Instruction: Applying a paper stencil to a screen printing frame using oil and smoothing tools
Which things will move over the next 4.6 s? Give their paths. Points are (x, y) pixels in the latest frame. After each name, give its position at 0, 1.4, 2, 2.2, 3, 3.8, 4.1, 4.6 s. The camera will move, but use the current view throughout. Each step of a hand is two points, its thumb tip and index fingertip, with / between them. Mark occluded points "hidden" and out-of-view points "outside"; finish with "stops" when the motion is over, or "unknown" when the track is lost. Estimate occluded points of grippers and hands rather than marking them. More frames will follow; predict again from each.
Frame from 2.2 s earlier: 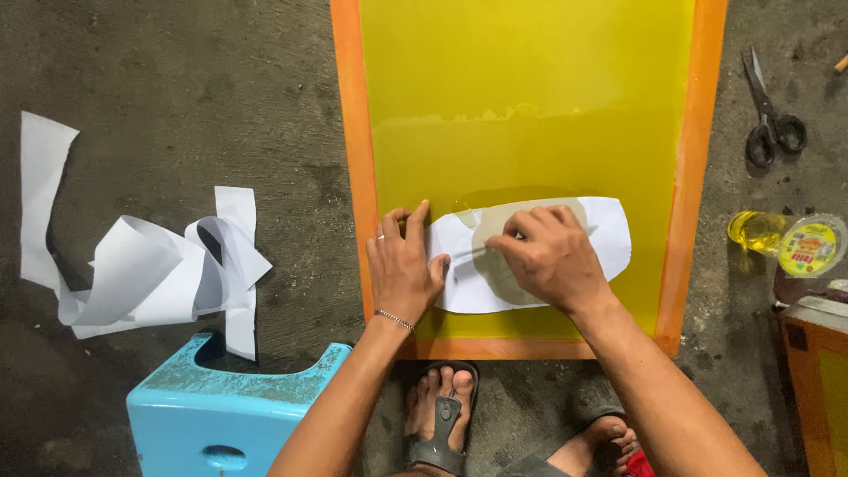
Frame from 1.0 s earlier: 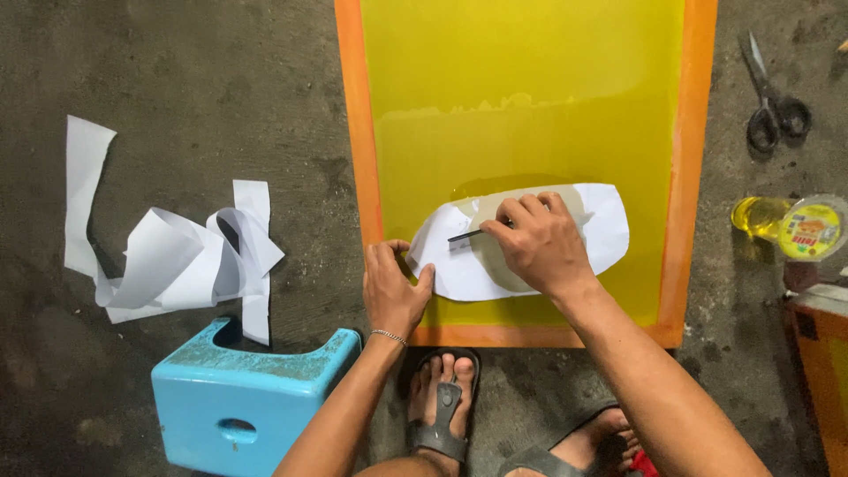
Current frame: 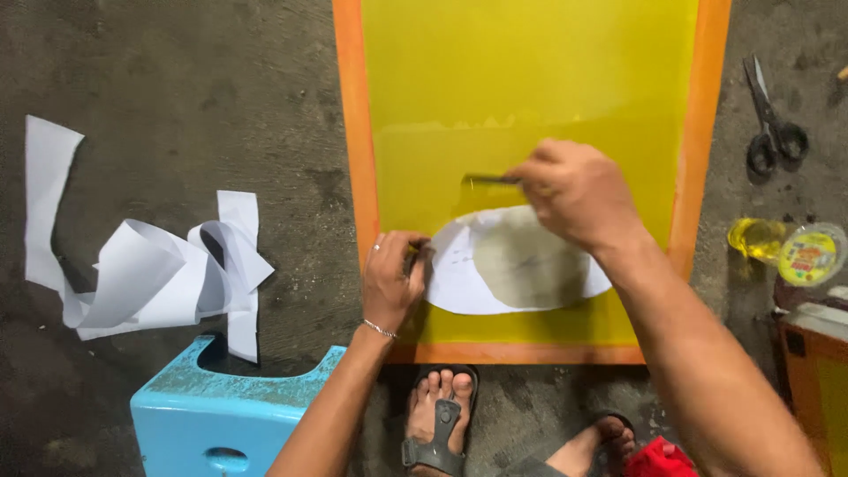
thin black scraper: (493, 179) (482, 220) (439, 249) (477, 235) (425, 261) (416, 300) (414, 283) (407, 276)
left hand: (428, 247)/(427, 242) (427, 241)/(403, 224) (418, 238)/(405, 226) (418, 238)/(405, 225) (407, 223)/(406, 224) (384, 248)/(394, 236) (374, 240)/(391, 231) (389, 259)/(388, 244)
right hand: (525, 179)/(519, 183) (498, 244)/(492, 235) (465, 264)/(453, 264) (496, 260)/(486, 252) (447, 286)/(438, 279) (442, 313)/(429, 306) (430, 300)/(424, 296) (425, 295)/(418, 292)

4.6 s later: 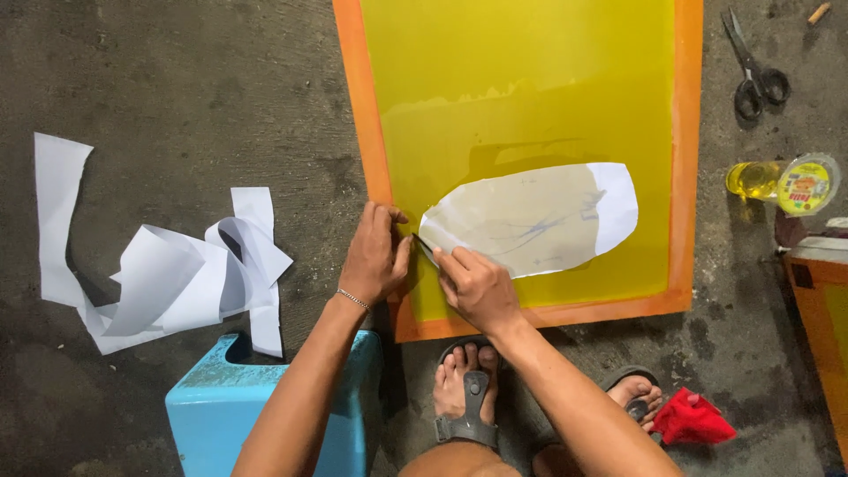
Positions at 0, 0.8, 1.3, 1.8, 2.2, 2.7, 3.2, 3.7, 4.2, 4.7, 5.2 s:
thin black scraper: (427, 250) (447, 212) (522, 192) (587, 189) (496, 202) (526, 161) (615, 175) (600, 187) (491, 239) (618, 207) (604, 212)
left hand: (406, 238)/(404, 223) (424, 251)/(422, 226) (426, 250)/(422, 224) (430, 251)/(423, 226) stops
right hand: (446, 267)/(438, 264) (460, 240)/(453, 230) (525, 218)/(523, 209) (587, 212)/(586, 204) (505, 236)/(499, 226) (520, 195)/(521, 177) (609, 201)/(611, 191) (591, 217)/(594, 205) (501, 274)/(496, 250) (616, 241)/(615, 228) (620, 239)/(614, 224)

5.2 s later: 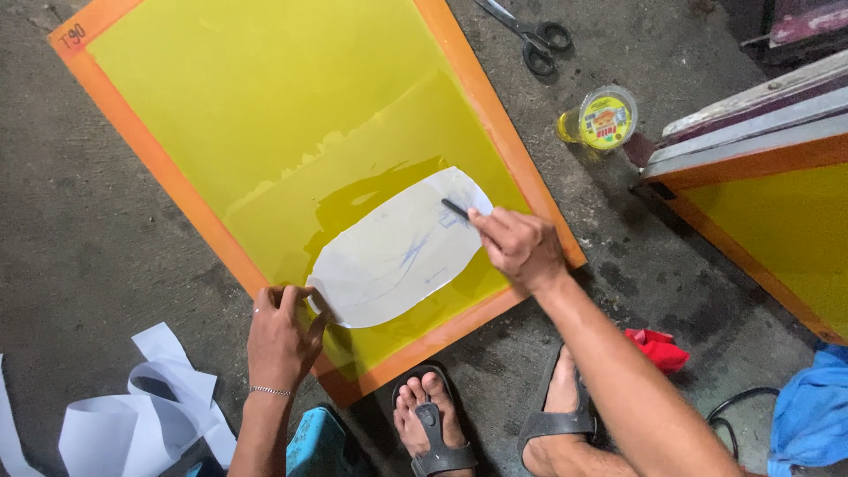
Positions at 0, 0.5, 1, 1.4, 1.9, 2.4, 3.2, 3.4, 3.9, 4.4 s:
oval white paper stencil: (398, 248) (398, 248) (398, 248) (398, 248) (398, 248) (398, 248) (420, 254) (426, 259) (412, 251) (408, 256)
thin black scraper: (458, 211) (454, 200) (454, 161) (486, 180) (518, 188) (502, 197) (503, 195) (505, 195) (512, 194) (484, 188)
left hand: (326, 316)/(307, 294) (406, 217)/(394, 209) (435, 194)/(405, 167) (429, 192)/(411, 184) (443, 189)/(464, 161) (429, 184)/(441, 172) (418, 188)/(431, 171) (431, 195)/(439, 175) (432, 165)/(434, 163) (432, 186)/(437, 186)
right hand: (484, 228)/(471, 218) (483, 205)/(479, 203) (475, 175)/(478, 181) (502, 204)/(500, 195) (526, 212)/(527, 202) (510, 221)/(511, 212) (512, 221)/(513, 212) (512, 220)/(513, 212) (518, 220)/(521, 211) (503, 215)/(500, 204)

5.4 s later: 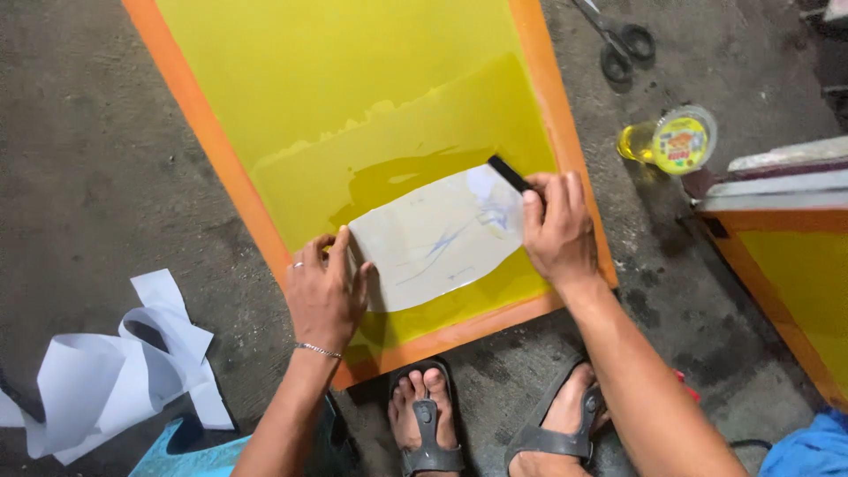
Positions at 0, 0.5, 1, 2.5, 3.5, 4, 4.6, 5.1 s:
thin black scraper: (511, 176) (502, 157) (487, 169) (522, 161) (525, 159) (528, 156) (533, 161) (525, 165)
left hand: (368, 261)/(343, 230) (371, 262)/(343, 230) (370, 262)/(343, 230) (336, 242)/(323, 251) (353, 224)/(333, 236) (354, 222)/(335, 233) (354, 223)/(337, 233) (353, 229)/(331, 241)
right hand: (532, 190)/(530, 179) (504, 180)/(508, 164) (524, 166)/(512, 163) (515, 168)/(523, 172) (513, 164)/(533, 173) (516, 165)/(529, 175) (517, 169)/(532, 179) (516, 173)/(532, 173)

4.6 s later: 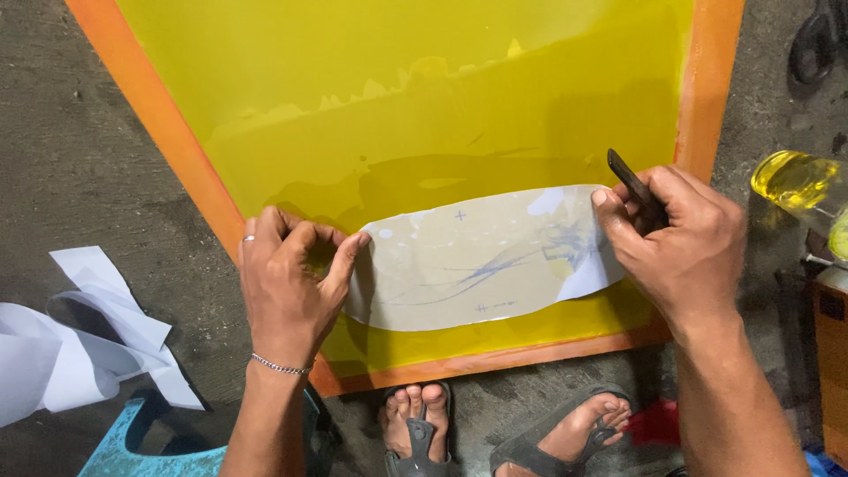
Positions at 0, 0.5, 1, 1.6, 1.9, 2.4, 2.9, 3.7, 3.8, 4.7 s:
thin black scraper: (636, 186) (623, 190) (648, 207) (654, 207) (653, 208) (656, 209) (661, 211) stops
left hand: (363, 234)/(337, 244) (360, 246)/(328, 257) (357, 297)/(315, 319) stops
right hand: (607, 190)/(627, 212) (607, 198)/(631, 206) (614, 225)/(628, 222) (611, 227)/(627, 223) (611, 226)/(627, 224) (613, 227)/(627, 222) (614, 223)/(630, 217) (623, 217)/(632, 222) stops

